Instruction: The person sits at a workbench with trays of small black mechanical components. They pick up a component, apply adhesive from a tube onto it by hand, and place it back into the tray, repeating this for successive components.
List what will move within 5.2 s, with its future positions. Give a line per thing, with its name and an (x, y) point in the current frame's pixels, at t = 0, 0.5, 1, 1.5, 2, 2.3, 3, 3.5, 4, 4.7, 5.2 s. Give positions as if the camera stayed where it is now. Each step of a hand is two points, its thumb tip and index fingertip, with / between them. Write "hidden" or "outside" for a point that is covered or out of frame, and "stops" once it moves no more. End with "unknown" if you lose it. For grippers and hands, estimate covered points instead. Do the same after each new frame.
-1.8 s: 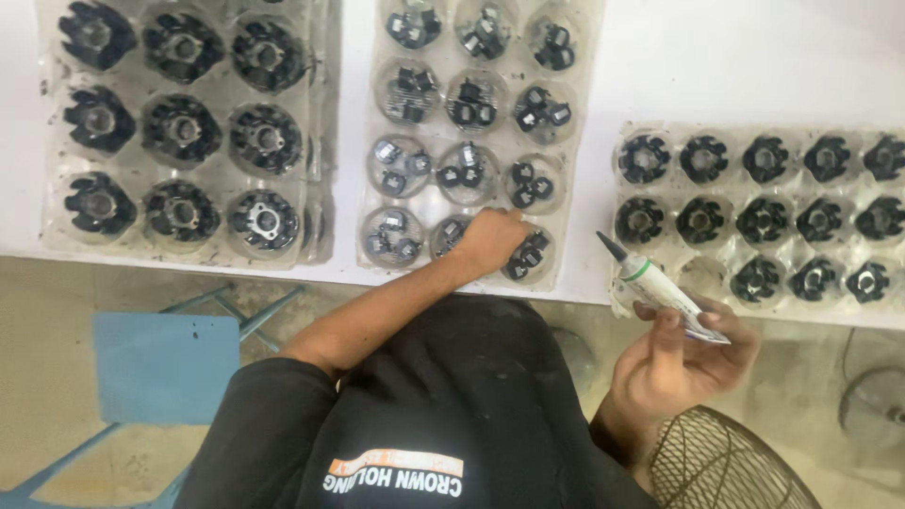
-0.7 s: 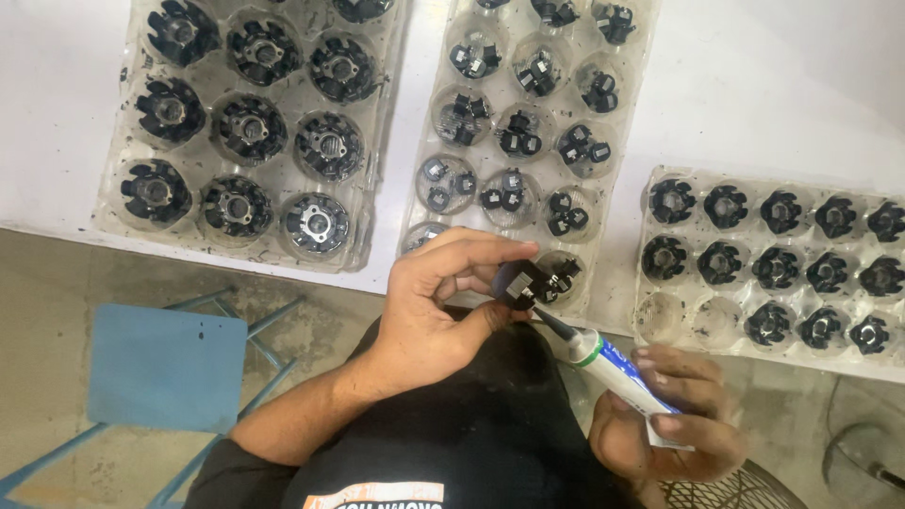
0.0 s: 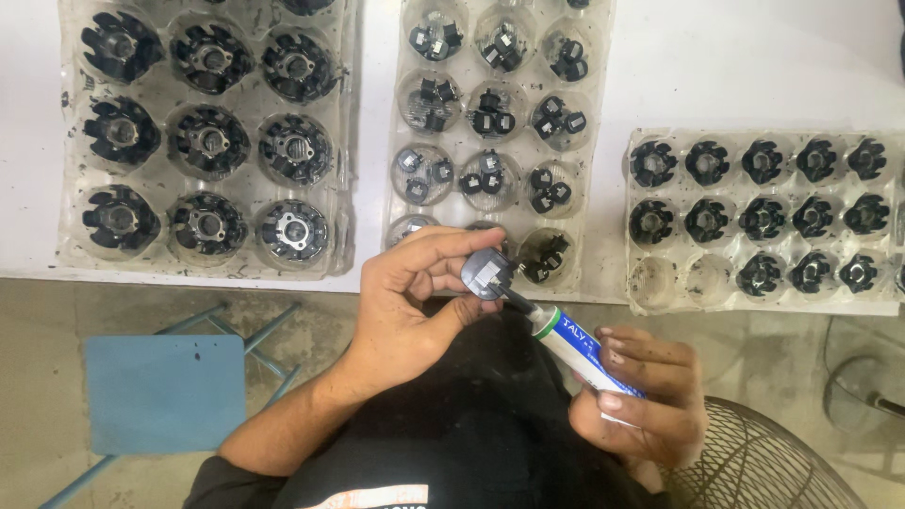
white and blue adhesive tube: (577, 349) (572, 352) (593, 347) (587, 342) (671, 355) (732, 371) (744, 380) (733, 370) (753, 402) (653, 378) (636, 368)
small black round component: (486, 274) (480, 273) (503, 289) (505, 288) (505, 232) (508, 252) hidden hidden hidden hidden hidden
small black round component: hidden hidden hidden hidden hidden hidden hidden hidden (584, 272) (582, 285) (567, 283)
left hand: (488, 298)/(495, 235) (485, 299)/(488, 233) (496, 312)/(510, 260) (490, 304)/(512, 265) (505, 254)/(504, 210) (511, 262)/(518, 236) (524, 270)/(521, 250) (550, 285)/(536, 258) (575, 281)/(570, 255) (573, 297)/(594, 253) (556, 297)/(581, 246)
right hand: (572, 388)/(612, 392) (566, 385)/(603, 395) (584, 369)/(630, 388) (579, 370)/(620, 385) (677, 368)/(718, 400) (740, 386)/(773, 417) (748, 397)/(787, 427) (737, 389)/(779, 420) (765, 417)/(799, 446) (649, 378)/(703, 414) (636, 379)/(675, 409)

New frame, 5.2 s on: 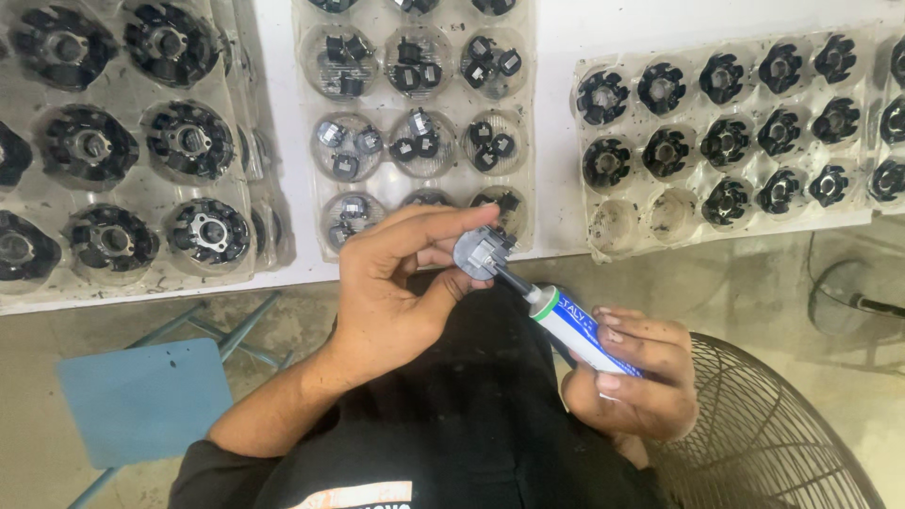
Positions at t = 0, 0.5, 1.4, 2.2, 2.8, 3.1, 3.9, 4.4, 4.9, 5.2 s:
white and blue adhesive tube: (574, 329) (575, 328) (574, 319) (646, 321) (662, 335) (656, 333) (660, 327) (678, 331) (653, 325) (672, 341)
small black round component: (481, 253) (480, 248) (487, 265) (479, 192) (513, 229) hidden hidden hidden hidden hidden
left hand: (474, 269)/(487, 211) (473, 270)/(490, 204) (474, 285)/(495, 234) (479, 218)/(476, 165) (509, 240)/(510, 222) (499, 239)/(501, 223) (491, 214)/(493, 204) (509, 202)/(507, 182) (498, 207)/(495, 202) (525, 193)/(516, 177)
right hand: (577, 340)/(612, 369) (573, 343)/(605, 370) (574, 324)/(613, 359) (645, 327)/(686, 362) (667, 346)/(707, 379) (656, 348)/(698, 380) (658, 341)/(703, 375) (683, 350)/(716, 373) (659, 341)/(694, 369) (679, 360)/(713, 383)

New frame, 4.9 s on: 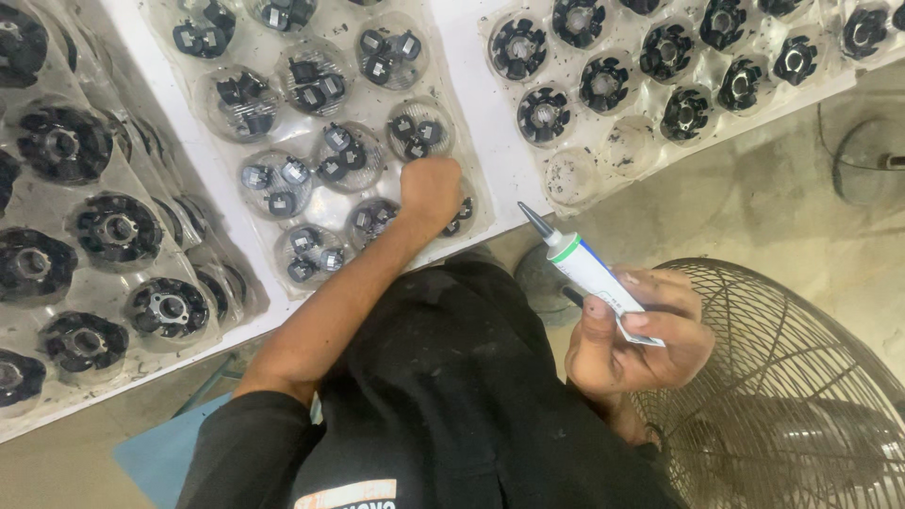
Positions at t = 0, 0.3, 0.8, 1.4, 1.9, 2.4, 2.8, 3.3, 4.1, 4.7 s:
white and blue adhesive tube: (594, 279) (618, 289) (587, 264) (495, 297) (469, 300) (473, 294) (467, 292) (472, 293) (552, 260) (591, 272)
small black round component: hidden (459, 160) (316, 172) (337, 259) (335, 254) (335, 245) (344, 239) (374, 258) (368, 182) (452, 186)
left hand: (453, 189)/(449, 185) (459, 173)/(447, 159) (336, 200)/(301, 145) (351, 280)/(317, 220) (341, 279)/(309, 218) (344, 269)/(310, 207) (359, 268)/(332, 202) (362, 285)/(375, 226) (384, 211)/(356, 164) (465, 197)/(439, 189)
right hand: (606, 293)/(642, 314) (630, 307)/(666, 323) (590, 283)/(638, 300) (507, 296)/(556, 308) (486, 307)/(510, 330) (491, 304)/(510, 324) (489, 294)/(509, 317) (483, 291)/(511, 317) (555, 268)/(607, 290) (597, 281)/(648, 303)

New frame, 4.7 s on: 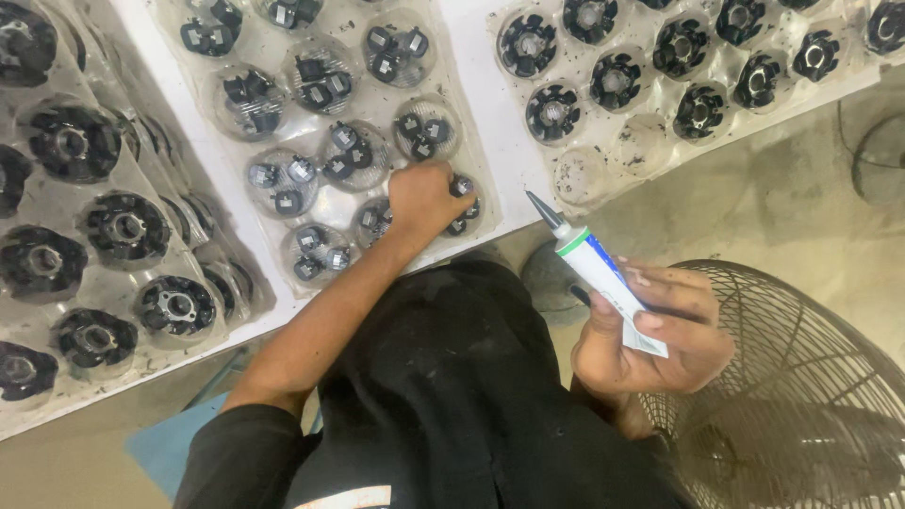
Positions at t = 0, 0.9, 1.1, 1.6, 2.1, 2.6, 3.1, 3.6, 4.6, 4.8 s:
white and blue adhesive tube: (601, 276) (614, 250) (606, 247) (580, 256) (592, 253) (580, 241) (573, 245) (547, 255) (461, 313) (461, 315)
small black round component: hidden hidden hidden hidden hidden (371, 236) (373, 215) (305, 182) (313, 281) (318, 282)
left hand: (472, 196)/(446, 188) (402, 164)/(393, 155) (374, 189)/(367, 173) (472, 229)/(448, 218) (445, 218)/(422, 206) (391, 245)/(366, 223) (361, 229)/(376, 204) (324, 198)/(292, 170) (333, 296)/(293, 247) (336, 300)/(297, 243)
right hand: (608, 285)/(660, 309) (620, 260)/(669, 283) (616, 258)/(668, 280) (589, 269)/(639, 282) (599, 263)/(649, 281) (589, 253)/(642, 270) (582, 254)/(636, 270) (555, 268)/(609, 259) (466, 330)/(496, 333) (474, 344)/(502, 342)

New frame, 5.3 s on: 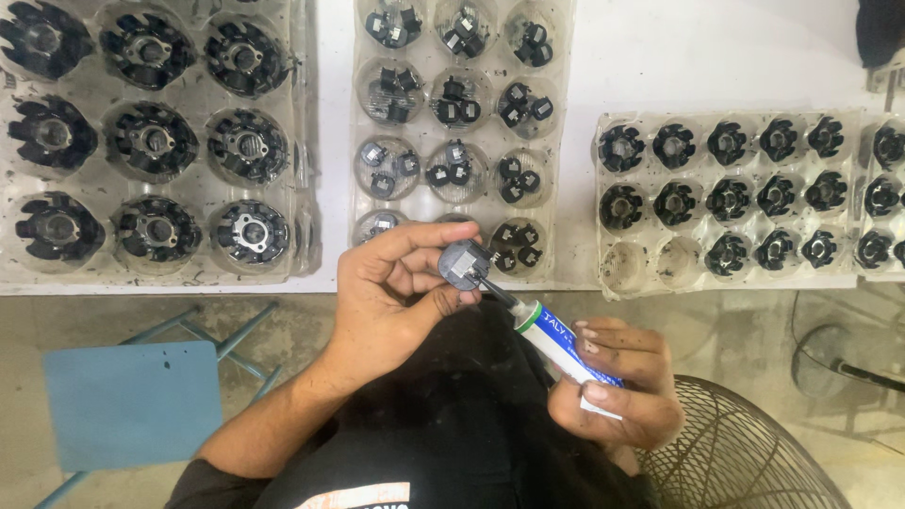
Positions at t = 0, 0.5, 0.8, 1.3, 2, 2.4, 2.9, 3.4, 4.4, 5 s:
white and blue adhesive tube: (560, 346) (581, 345) (570, 341) (562, 337) (638, 355) (641, 357) (640, 352) (635, 357) (582, 336) (568, 338)
small black round component: (464, 264) (482, 282) (484, 288) (481, 285) (439, 227) hidden hidden hidden hidden hidden
left hand: (467, 287)/(471, 228) (478, 306)/(491, 252) (473, 310)/(491, 262) (463, 299)/(486, 262) (433, 240)/(433, 218) (422, 243)/(425, 233) (434, 241)/(440, 233) (471, 254)/(475, 244) (477, 275)/(489, 222) (477, 282)/(491, 224)
right hand: (553, 375)/(597, 381) (582, 346)/(632, 376) (569, 352)/(617, 376) (566, 356)/(607, 369) (646, 365)/(694, 400) (649, 368)/(694, 402) (646, 365)/(690, 397) (645, 368)/(689, 399) (595, 342)/(638, 364) (572, 360)/(603, 372)

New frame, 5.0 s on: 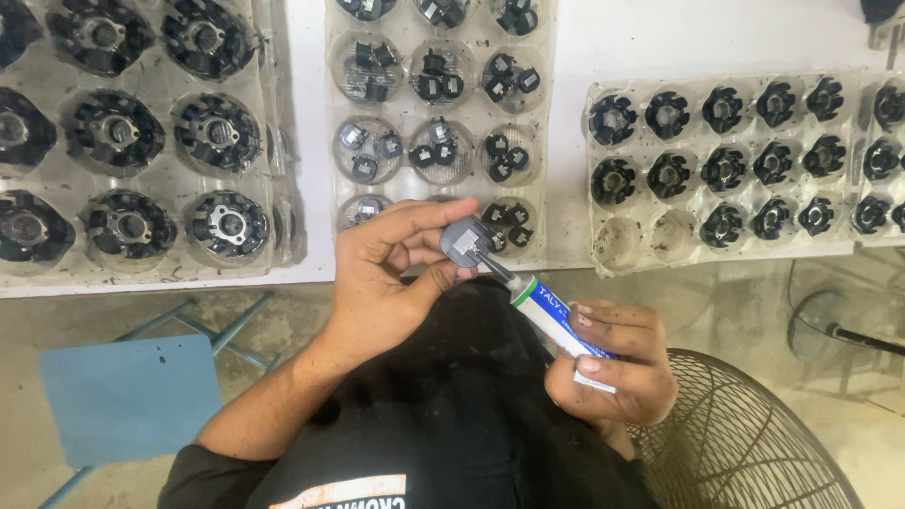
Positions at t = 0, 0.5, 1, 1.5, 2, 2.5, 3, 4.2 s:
white and blue adhesive tube: (556, 320) (556, 319) (556, 317) (552, 314) (606, 304) (598, 316) (592, 311) (573, 314)
small black round component: (465, 242) (462, 237) (480, 264) (470, 259) (450, 195) (447, 218) hidden hidden
left hand: (458, 266)/(469, 205) (461, 264)/(466, 201) (468, 283)/(483, 239) (452, 272)/(480, 238) (457, 217)/(451, 179) (447, 252)/(458, 232) (455, 223)/(443, 211) (474, 272)/(477, 205)
right hand: (561, 342)/(591, 354) (564, 342)/(591, 355) (555, 336)/(591, 352) (555, 334)/(591, 349) (603, 314)/(646, 341) (594, 330)/(639, 354) (592, 326)/(639, 346) (576, 319)/(629, 333)

